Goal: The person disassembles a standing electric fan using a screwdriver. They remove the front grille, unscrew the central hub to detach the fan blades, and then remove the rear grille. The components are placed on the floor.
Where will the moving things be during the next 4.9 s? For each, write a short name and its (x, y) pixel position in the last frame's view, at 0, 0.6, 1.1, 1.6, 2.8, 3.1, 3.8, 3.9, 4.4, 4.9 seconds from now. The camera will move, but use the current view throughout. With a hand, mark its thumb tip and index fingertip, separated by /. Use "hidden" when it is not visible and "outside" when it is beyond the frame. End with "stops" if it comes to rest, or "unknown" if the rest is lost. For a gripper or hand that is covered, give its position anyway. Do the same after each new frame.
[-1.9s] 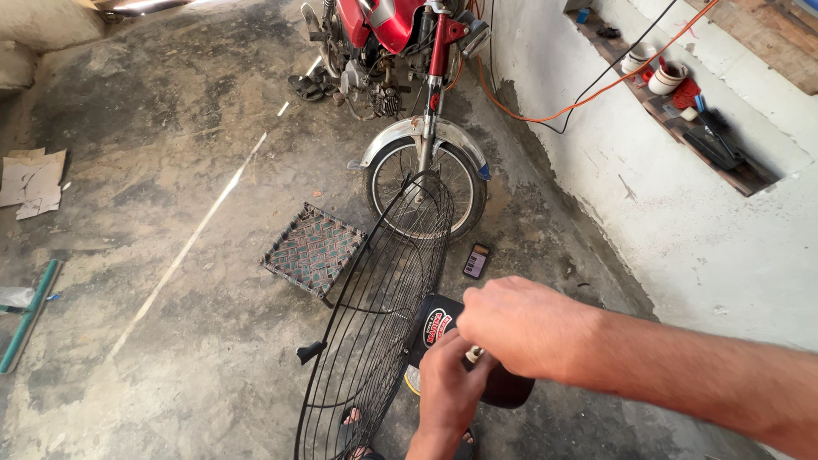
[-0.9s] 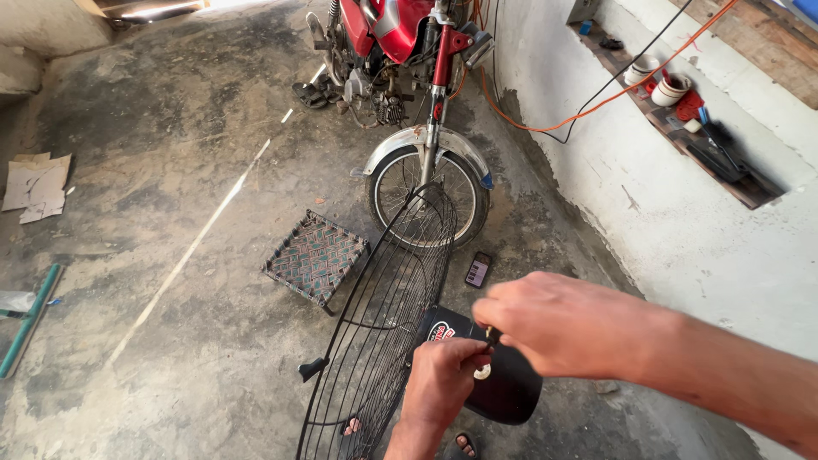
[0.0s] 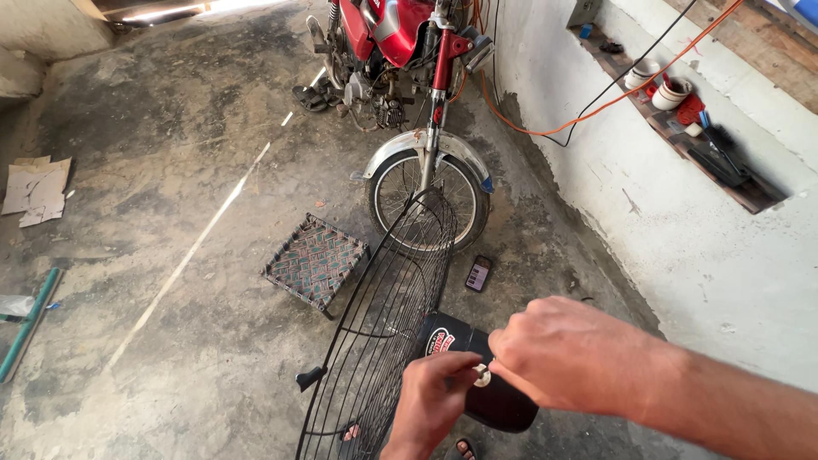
yellow and black screwdriver: hidden hidden hidden hidden (500, 345) (494, 354) (494, 343) (494, 341) (504, 360) (522, 352)
left hand: (477, 370)/(479, 358) (487, 372)/(488, 360) (488, 368)/(490, 359) (487, 370)/(486, 363) (492, 370)/(487, 364) (486, 365)/(489, 358) (494, 361)/(489, 355) (489, 362)/(490, 354) (489, 395)/(480, 345) (492, 380)/(477, 355)
right hand: (499, 370)/(520, 361) (497, 365)/(521, 353) (506, 368)/(513, 356) (518, 370)/(511, 360) (500, 363)/(519, 343) (503, 358)/(529, 349) (504, 356)/(517, 343) (502, 353)/(519, 340) (549, 357)/(532, 354) (519, 395)/(527, 385)

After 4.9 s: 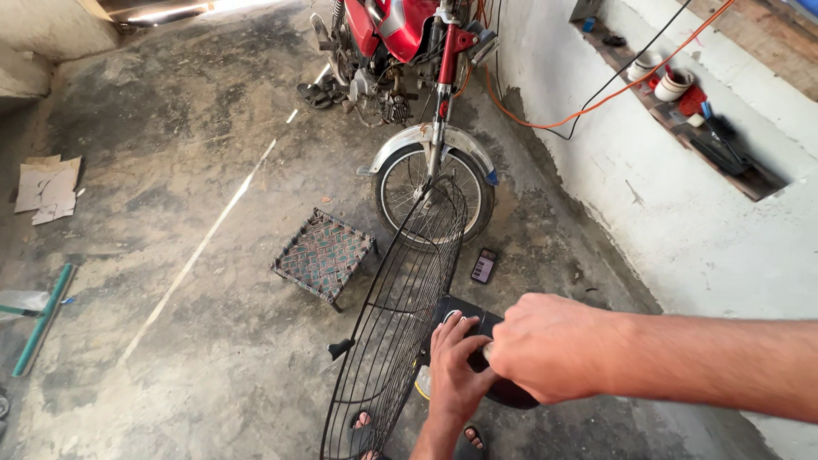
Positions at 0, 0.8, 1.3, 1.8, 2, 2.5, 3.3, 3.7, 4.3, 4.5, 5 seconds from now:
yellow and black screwdriver: (534, 335) (563, 324) (597, 344) (554, 356) (556, 357) (501, 334) (499, 317) (501, 316) (498, 326) (499, 330) (523, 343)
left hand: (502, 364)/(488, 340) (500, 361)/(495, 338) (504, 362)/(491, 323) (505, 364)/(494, 323) (500, 362)/(490, 331) (502, 396)/(465, 314) (501, 398)/(468, 317) (501, 372)/(472, 320) (492, 368)/(490, 332) (491, 370)/(480, 322) (481, 363)/(469, 317)
right hand: (530, 375)/(538, 366) (576, 315)/(591, 321) (625, 340)/(620, 358) (581, 359)/(570, 369) (577, 358)/(564, 365) (491, 357)/(506, 350) (486, 357)/(503, 345) (491, 360)/(520, 348) (487, 357)/(519, 353) (490, 346)/(510, 345) (512, 358)/(519, 335)

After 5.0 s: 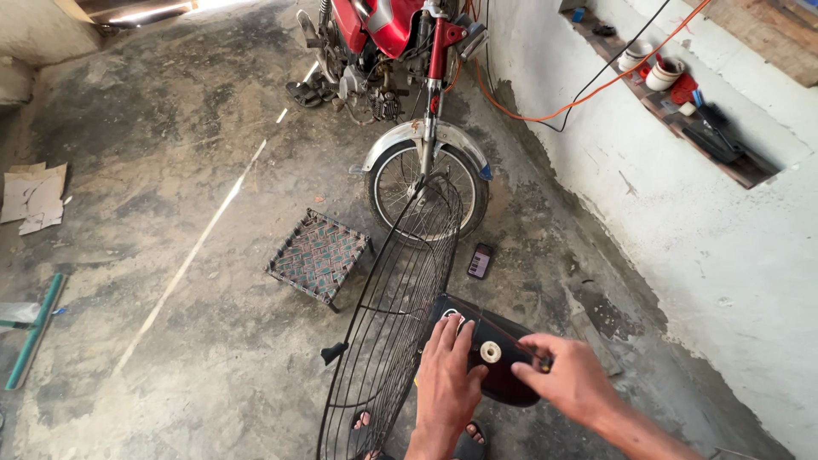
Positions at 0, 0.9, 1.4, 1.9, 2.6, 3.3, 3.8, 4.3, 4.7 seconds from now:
yellow and black screwdriver: (524, 348) (474, 362) (549, 340) (531, 350) (492, 362) (493, 361) (495, 361) (510, 368) (532, 327)
left hand: (482, 370)/(468, 323) (486, 389)/(465, 325) (487, 370)/(468, 335) (487, 377)/(475, 349) (491, 374)/(482, 352) (491, 363)/(483, 362) (477, 365)/(480, 353) (466, 374)/(472, 348) (482, 360)/(482, 342)
right hand: (513, 365)/(520, 340) (485, 373)/(484, 342) (586, 355)/(564, 342) (579, 354)/(562, 355) (509, 358)/(526, 355) (476, 355)/(512, 344) (496, 359)/(533, 339) (507, 380)/(515, 357) (520, 341)/(521, 318)

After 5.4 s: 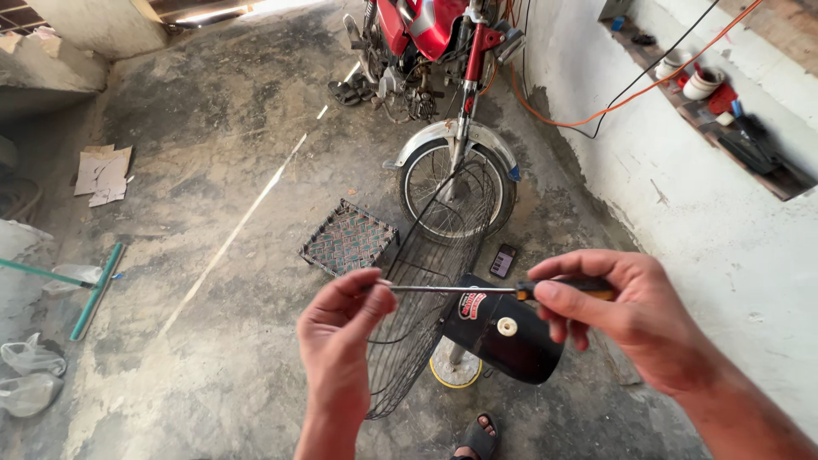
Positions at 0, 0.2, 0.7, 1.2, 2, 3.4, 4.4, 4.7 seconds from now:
yellow and black screwdriver: (501, 290) (463, 286) (368, 307) (328, 259) (361, 193) outside outside outside
left hand: (379, 291)/(376, 272) (316, 280)/(318, 261) (212, 284)/(224, 265) (201, 215)/(211, 201) (285, 108)/(300, 113) outside outside outside
right hand: (550, 295)/(536, 285) (506, 302)/(495, 282) (404, 317)/(402, 301) (345, 277)/(347, 263) (359, 212)/(375, 212) outside outside outside

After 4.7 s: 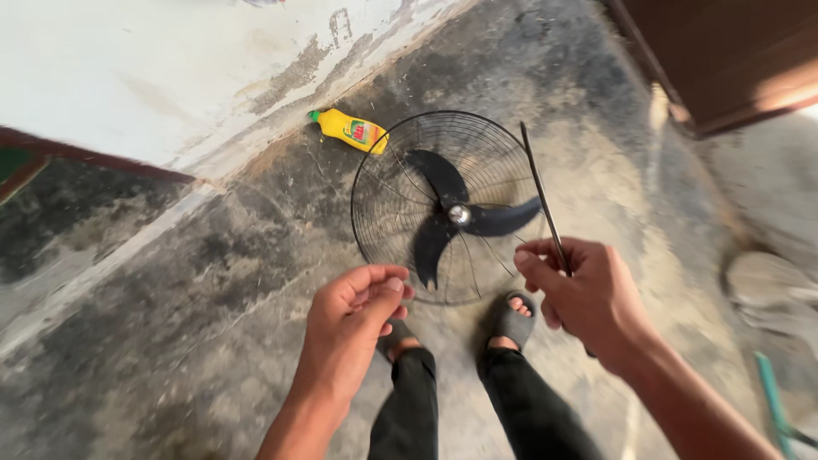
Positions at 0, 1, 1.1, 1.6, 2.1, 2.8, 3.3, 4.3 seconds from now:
yellow and black screwdriver: (557, 243) (460, 190) (457, 175) (400, 110) (380, 111) (457, 94) (595, 232) (468, 204)
yellow dish soap bottle: (351, 130) (351, 130) (351, 130) (351, 130) (367, 120) (430, 99) (578, 211) hidden
left hand: (397, 284)/(409, 279) (369, 141)/(355, 141) (373, 136)/(360, 139) (385, 126)/(378, 132) (373, 129)/(373, 131) (392, 135)/(393, 127) (510, 173)/(515, 166) (421, 207)/(415, 198)
right hand: (517, 254)/(517, 265) (448, 196)/(456, 195) (445, 182)/(453, 180) (400, 119)/(405, 104) (385, 131)/(391, 111) (445, 118)/(456, 93) (575, 241)/(605, 229) (458, 213)/(477, 206)

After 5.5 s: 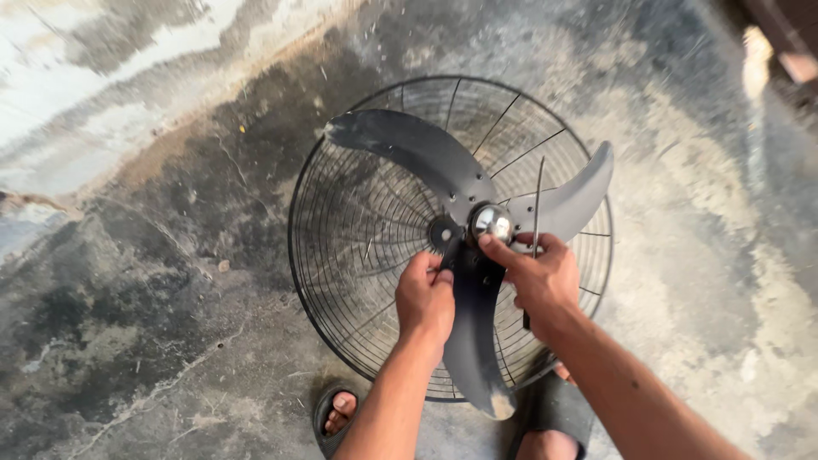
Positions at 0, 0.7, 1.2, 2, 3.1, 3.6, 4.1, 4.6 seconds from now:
yellow and black screwdriver: (534, 243) outside hidden hidden hidden hidden hidden hidden
left hand: (448, 274)/(447, 267) outside unknown
right hand: (484, 241)/(518, 244) (691, 312)/(654, 335) unknown

